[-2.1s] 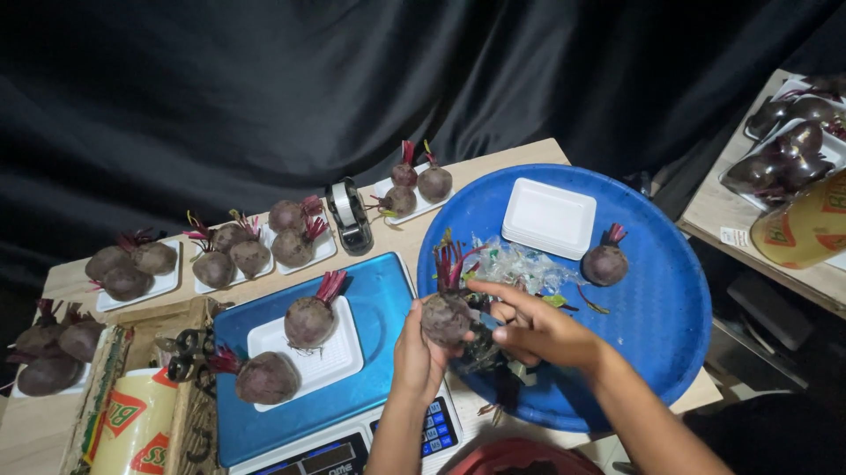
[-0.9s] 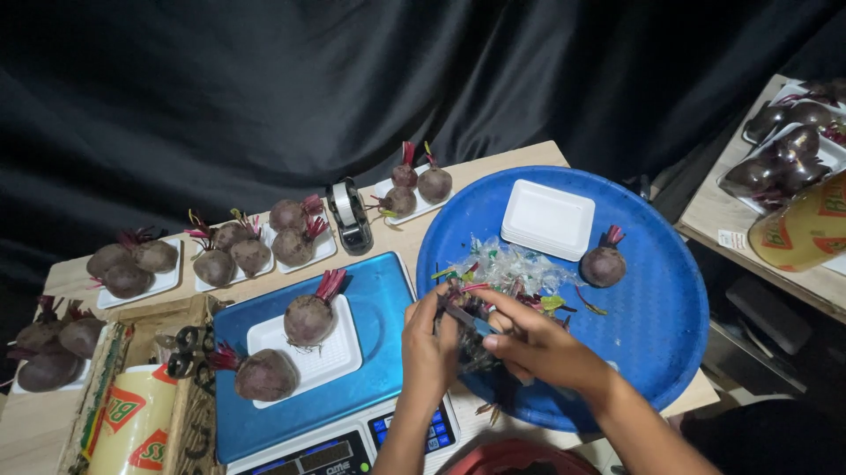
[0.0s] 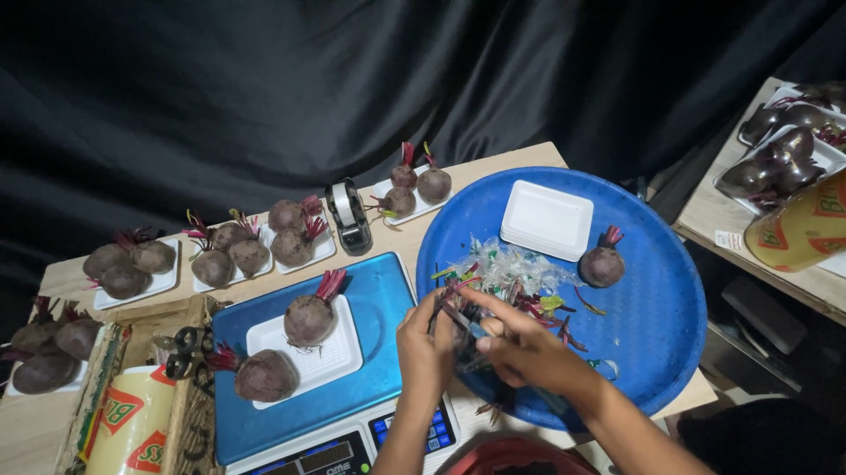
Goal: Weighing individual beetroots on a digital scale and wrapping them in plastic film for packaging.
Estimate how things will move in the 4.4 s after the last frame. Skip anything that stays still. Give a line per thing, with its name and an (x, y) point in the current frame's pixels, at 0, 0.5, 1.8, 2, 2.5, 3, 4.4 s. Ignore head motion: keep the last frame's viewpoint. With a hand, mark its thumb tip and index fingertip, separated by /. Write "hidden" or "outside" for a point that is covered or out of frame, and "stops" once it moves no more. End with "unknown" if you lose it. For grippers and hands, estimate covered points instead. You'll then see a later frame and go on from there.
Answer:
blue utility knife: (481, 334) (510, 368) (515, 357) (519, 360) (530, 349) (513, 375) hidden
left hand: (443, 314)/(450, 288) (453, 307)/(465, 306) (456, 314)/(466, 321) (460, 317)/(467, 327) (454, 313)/(465, 309) (448, 318)/(451, 290) (461, 323)/(465, 316)
right hand: (478, 341)/(462, 286) (478, 329)/(458, 290) (477, 318)/(459, 290) (474, 312)/(461, 298) (497, 293)/(485, 277) (467, 338)/(455, 293) (469, 319)/(465, 308)

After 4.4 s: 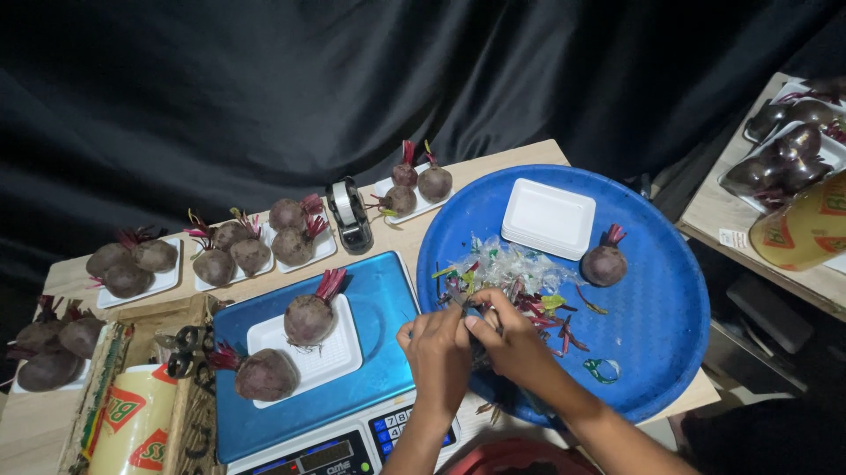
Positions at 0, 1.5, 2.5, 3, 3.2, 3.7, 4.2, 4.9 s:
small beetroot with trimmed stems: (467, 336) (463, 349) (397, 349) (338, 351) stops
blue utility knife: hidden (555, 371) (556, 303) (561, 308) (566, 304) (566, 312) stops
left hand: (462, 322)/(467, 315) (468, 319)/(482, 328) (370, 320)/(377, 310) (311, 339)/(293, 327) (316, 333)/(257, 332) (490, 379)/(464, 352) (502, 386)/(490, 358) (277, 365)/(234, 383)
right hand: (471, 319)/(467, 308) (502, 317)/(474, 298) (538, 302)/(544, 296) (546, 297)/(546, 292) (557, 293)/(554, 283) (564, 273)/(565, 257) (559, 277)/(557, 262) (470, 320)/(462, 310)

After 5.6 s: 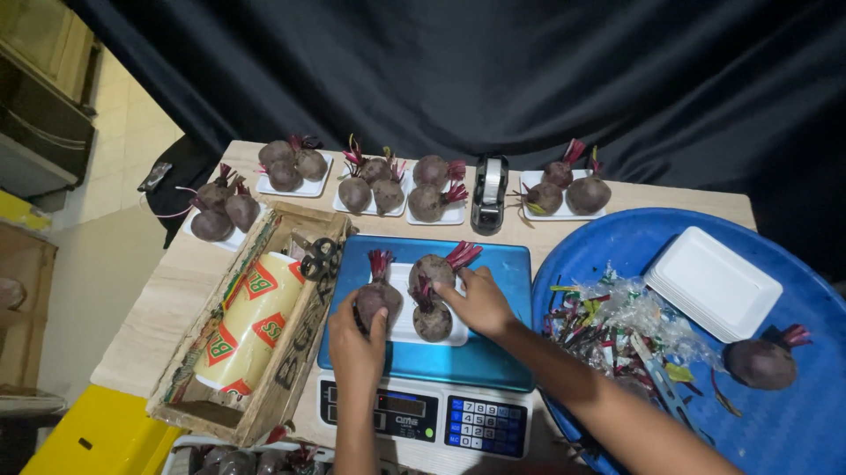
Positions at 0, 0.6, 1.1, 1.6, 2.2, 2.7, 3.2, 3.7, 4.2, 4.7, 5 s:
beetroot with long red stems: (431, 277) (424, 268) (444, 258) (442, 272) (443, 271) (443, 269) (447, 271) (433, 265) (426, 267) stops
dark beetroot with short red stems: (378, 303) (376, 295) (389, 286) (389, 286) (389, 286) (389, 287) (383, 287) (388, 299) (387, 300) (367, 296) (385, 297)
left hand: (382, 311)/(356, 292) (392, 303)/(355, 293) (419, 308)/(394, 306) (445, 322)/(423, 310) (438, 335)/(438, 294) (398, 304)/(378, 284) (389, 289)/(359, 277) (396, 300)/(364, 293) (394, 296)/(368, 301) (373, 303)/(340, 298) (390, 324)/(372, 293)
right hand: (437, 284)/(453, 290) (421, 280)/(434, 258) (435, 274)/(448, 239) (437, 283)/(436, 250) (440, 277)/(437, 251) (443, 278)/(440, 248) (442, 277)/(446, 251) (433, 275)/(432, 244) (427, 284)/(428, 238) (439, 334)/(439, 298) (439, 333)/(439, 297)

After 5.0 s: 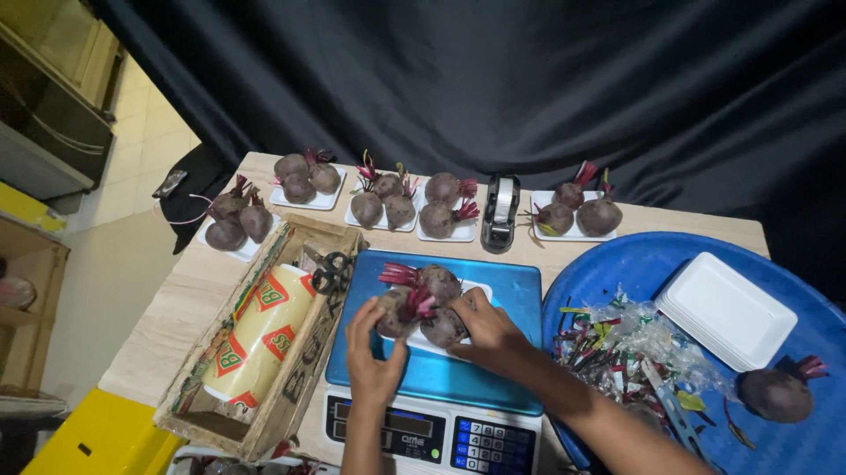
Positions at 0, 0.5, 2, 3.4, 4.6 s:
left hand: (399, 339)/(382, 308) (400, 348)/(395, 314) (419, 343)/(395, 316) (416, 340)/(391, 297) (408, 347)/(383, 303)
right hand: (448, 350)/(449, 313) (460, 348)/(449, 312) (451, 348)/(459, 298) (444, 346)/(456, 301) (444, 352)/(457, 307)

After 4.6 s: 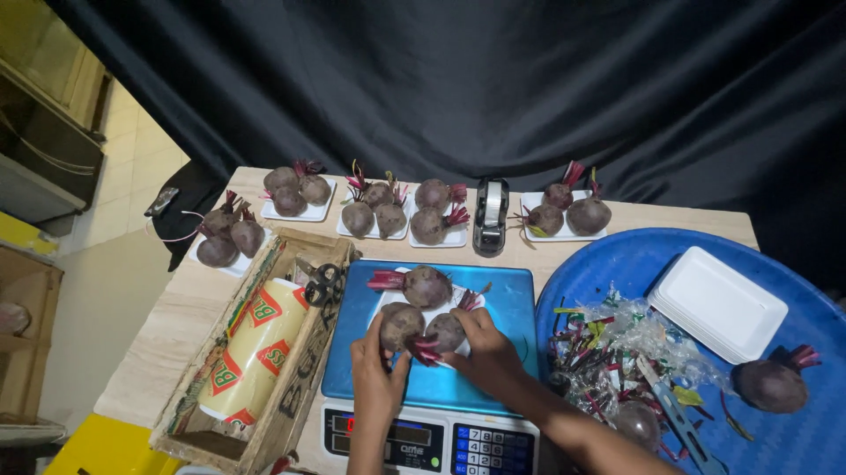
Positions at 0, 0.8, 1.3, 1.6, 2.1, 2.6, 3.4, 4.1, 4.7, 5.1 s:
left hand: (406, 354)/(379, 311) (411, 355)/(384, 309) (405, 344)/(386, 305) (412, 359)/(369, 311) (370, 347)/(352, 325) (394, 332)/(382, 308) (382, 331)/(368, 311) (220, 411)/(228, 461) (348, 355)/(345, 340) (372, 324)/(378, 324)
right hand: (442, 357)/(453, 311) (434, 353)/(453, 311) (430, 347)/(451, 309) (446, 362)/(459, 308) (453, 354)/(467, 321) (445, 342)/(456, 304) (444, 345)/(460, 299) (516, 337)/(520, 307) (502, 317)/(502, 306) (478, 310)/(473, 304)

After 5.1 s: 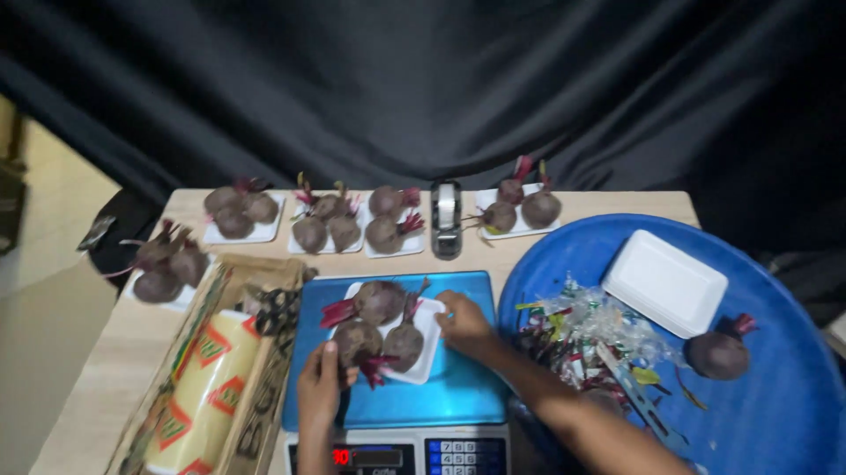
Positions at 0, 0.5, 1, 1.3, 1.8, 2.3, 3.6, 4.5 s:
small beetroot with trimmed stems: (402, 346) (436, 342) (614, 216) (640, 198) (628, 213) (645, 214) stops
beetroot with long red stems: (379, 302) (410, 295) (581, 172) (609, 161) (600, 183) (612, 186) stops
dark beetroot with short red stems: (357, 343) (387, 341) (563, 211) (598, 194) (593, 209) (605, 212) stops
white foam tray: (385, 332) (416, 324) (590, 200) (618, 184) (606, 202) (618, 205) stops
white foam tray: (666, 282) (666, 282) (666, 282) (666, 282) (666, 282) (666, 282) (651, 321) (386, 336)
left hand: (330, 346)/(338, 344) (374, 340)/(357, 338) (566, 199)/(530, 203) (591, 188)/(567, 194) (596, 204)/(567, 210) (594, 206)/(562, 210) (583, 290)/(582, 286) (332, 352)/(306, 355)
right hand: (439, 316)/(435, 310) (461, 313)/(452, 294) (628, 187)/(620, 168) (655, 171)/(650, 158) (634, 199)/(631, 191) (658, 205)/(656, 204) (698, 302)/(692, 291) (687, 356)/(726, 352)

